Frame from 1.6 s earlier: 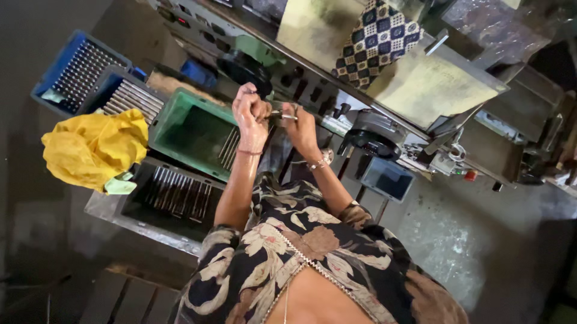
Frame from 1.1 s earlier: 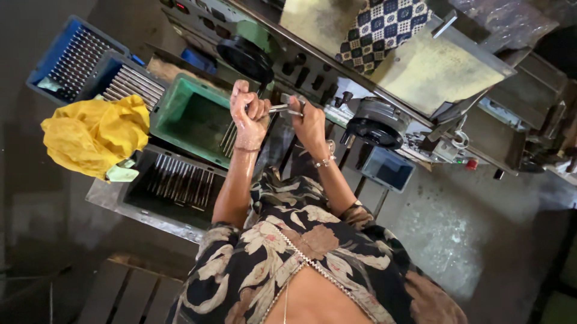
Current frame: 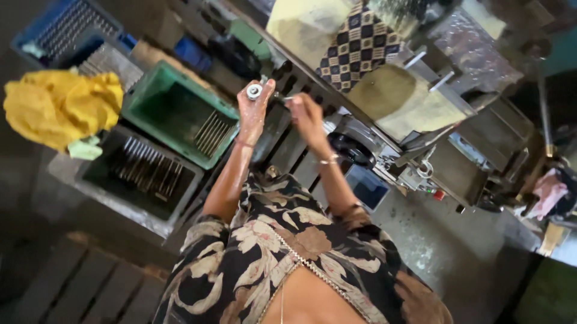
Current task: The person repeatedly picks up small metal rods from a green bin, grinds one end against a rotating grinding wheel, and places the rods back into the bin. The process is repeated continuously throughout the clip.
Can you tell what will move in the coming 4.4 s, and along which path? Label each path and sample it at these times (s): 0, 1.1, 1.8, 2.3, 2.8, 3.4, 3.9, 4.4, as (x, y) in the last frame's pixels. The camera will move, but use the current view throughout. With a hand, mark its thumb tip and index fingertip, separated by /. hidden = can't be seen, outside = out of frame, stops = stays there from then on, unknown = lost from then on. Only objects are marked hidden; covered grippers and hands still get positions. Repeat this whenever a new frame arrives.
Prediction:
slim steel rod: (254, 91) (245, 122) (252, 143) stops
slim steel rod: hidden hidden hidden hidden (209, 183) (224, 131) (393, 143) (426, 151)
ring-shaped metal drive clamp: (256, 90) (242, 84) (330, 143) (328, 157) (322, 161) (341, 152) (405, 144) (427, 151)
small metal key wrench: (288, 99) (268, 95) (343, 154) (341, 169) (336, 173) (353, 166) (418, 161) (429, 158)
left hand: (272, 82)/(264, 96) (252, 115)/(249, 122) (244, 163)/(242, 163) (208, 207)/(204, 208) (194, 199)/(192, 198) (210, 138)/(209, 132) (402, 151)/(406, 137) (437, 162)/(443, 150)
right hand: (297, 101)/(290, 105) (264, 93)/(263, 89) (344, 155)/(344, 153) (339, 168)/(340, 165) (331, 172)/(333, 169) (348, 162)/(350, 159) (417, 161)/(417, 154) (443, 154)/(428, 165)

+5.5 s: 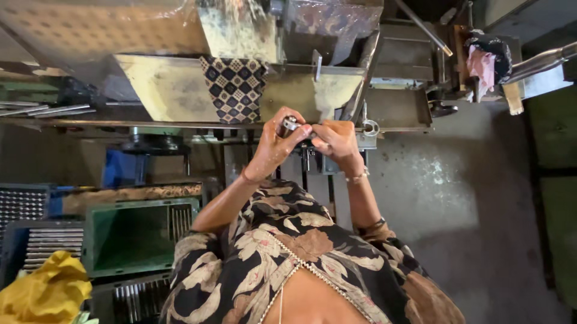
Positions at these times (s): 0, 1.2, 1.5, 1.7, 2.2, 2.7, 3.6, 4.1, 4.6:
slim steel rod: (289, 124) (257, 32) outside outside outside outside outside outside outside
ring-shaped metal drive clamp: (290, 124) outside hidden hidden hidden hidden outside outside outside
small metal key wrench: (312, 134) (438, 25) (443, 19) (446, 15) (453, 7) (458, 0) hidden hidden hidden
long steel tailstock lever: (424, 27) (412, 16) (413, 17) (417, 20) (422, 18) stops
left hand: (309, 126)/(303, 123) outside outside outside outside outside outside outside outside
right hand: (311, 140)/(316, 130) (424, 29)/(421, 32) (448, 8)/(453, 15) (451, 5)/(453, 22) outside/(455, 19) (457, 1)/(454, 23) outside/(460, 12) outside/(461, 12) outside/(457, 13)

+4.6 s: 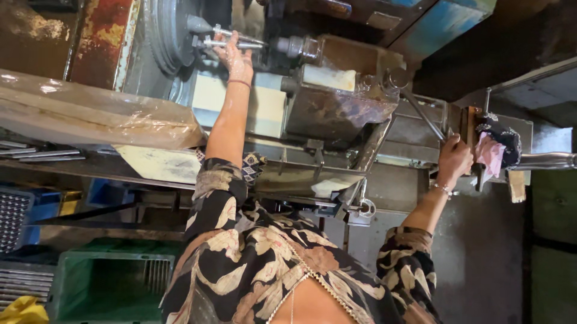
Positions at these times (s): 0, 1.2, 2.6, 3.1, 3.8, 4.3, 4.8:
slim steel rod: (233, 44) (247, 52) hidden hidden hidden hidden hidden
slim steel rod: (241, 36) (250, 122) outside outside outside outside outside
ring-shaped metal drive clamp: (200, 42) (225, 47) hidden hidden hidden hidden hidden
ring-shaped metal drive clamp: (217, 30) (254, 107) outside outside outside outside outside
long steel tailstock lever: (424, 115) (425, 135) stops
left hand: (236, 34)/(219, 32) (275, 113)/(267, 119) outside outside outside outside outside
right hand: (456, 134)/(453, 141) (360, 225)/(355, 228) outside outside outside outside outside

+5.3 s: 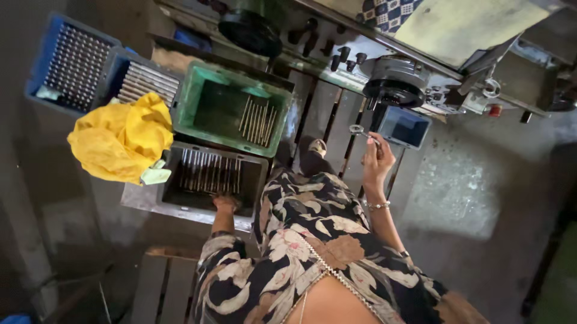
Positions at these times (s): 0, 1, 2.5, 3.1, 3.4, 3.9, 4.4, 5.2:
slim steel rod: (238, 176) (239, 181) (384, 98) (409, 77) (416, 73) (431, 62) (433, 62) (372, 40)
ring-shaped metal drive clamp: (356, 130) (356, 136) (391, 99) (415, 77) (422, 73) (436, 60) (439, 60) outside
small metal key wrench: (373, 140) (373, 146) (414, 118) (426, 97) (439, 94) (455, 92) (457, 88) hidden
left hand: (244, 204)/(235, 192) (247, 177)/(244, 184) (395, 108)/(393, 88) (437, 86)/(425, 84) (445, 85)/(433, 79) (453, 74)/(443, 70) (462, 69)/(450, 65) outside/(399, 4)
right hand: (369, 139)/(368, 135) (370, 145)/(370, 139) (416, 117)/(413, 109) (444, 97)/(425, 104) (442, 97)/(437, 92) (446, 95)/(443, 99) (451, 101)/(479, 99) (453, 150)/(447, 140)

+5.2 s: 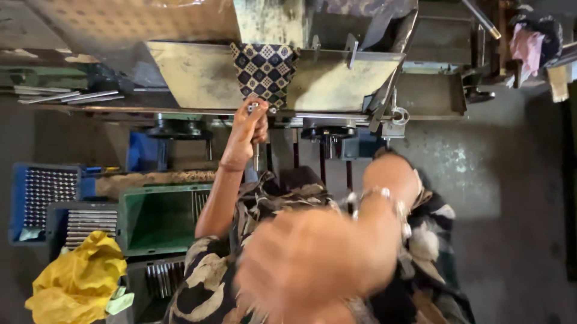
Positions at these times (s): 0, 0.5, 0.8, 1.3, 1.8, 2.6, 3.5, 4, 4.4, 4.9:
slim steel rod: (255, 140) (280, 69) outside outside outside outside outside outside outside outside
ring-shaped metal drive clamp: (253, 107) (283, 28) hidden hidden hidden outside outside outside outside outside
small metal key wrench: hidden hidden hidden hidden outside outside outside outside outside (396, 61)
long steel tailstock lever: (481, 18) (481, 18) (454, 11) (456, 11) (454, 12) (459, 9) (464, 5) (456, 3) (459, 13) (459, 13)
left hand: (264, 107)/(263, 110) (294, 32)/(290, 35) outside outside outside outside outside outside outside outside
right hand: (279, 269)/(269, 265) (318, 203)/(302, 195) outside outside/(499, 12) outside/(491, 17) outside/(502, 7) outside/(498, 14) (491, 8)/(490, 17) (469, 34)/(494, 22) (402, 120)/(394, 120)

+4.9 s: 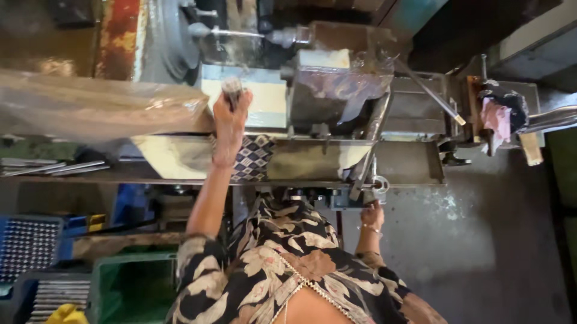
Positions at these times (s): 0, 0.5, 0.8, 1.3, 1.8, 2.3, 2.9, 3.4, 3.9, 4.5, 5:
slim steel rod: (233, 93) (155, 255) (199, 238) (219, 285) outside outside outside (178, 316) (160, 322) hidden hidden
ring-shaped metal drive clamp: (232, 86) (172, 230) (200, 237) (220, 287) outside outside outside (191, 319) (221, 310) (212, 312) (204, 313)
small metal key wrench: (364, 154) (288, 202) (236, 234) (247, 274) (185, 320) outside outside (217, 315) (242, 307) (233, 305) (225, 308)
left hand: (247, 93)/(244, 98) (185, 218)/(174, 228) (214, 230)/(214, 241) (233, 275)/(225, 289) outside outside outside (188, 311)/(191, 309) outside outside outside
right hand: (380, 193)/(373, 192) (331, 199)/(328, 201) (246, 235)/(242, 242) (254, 269)/(247, 273) (189, 315)/(185, 318) outside outside (215, 318)/(215, 309) (239, 310)/(238, 300) (230, 311)/(230, 301) (220, 313)/(220, 304)

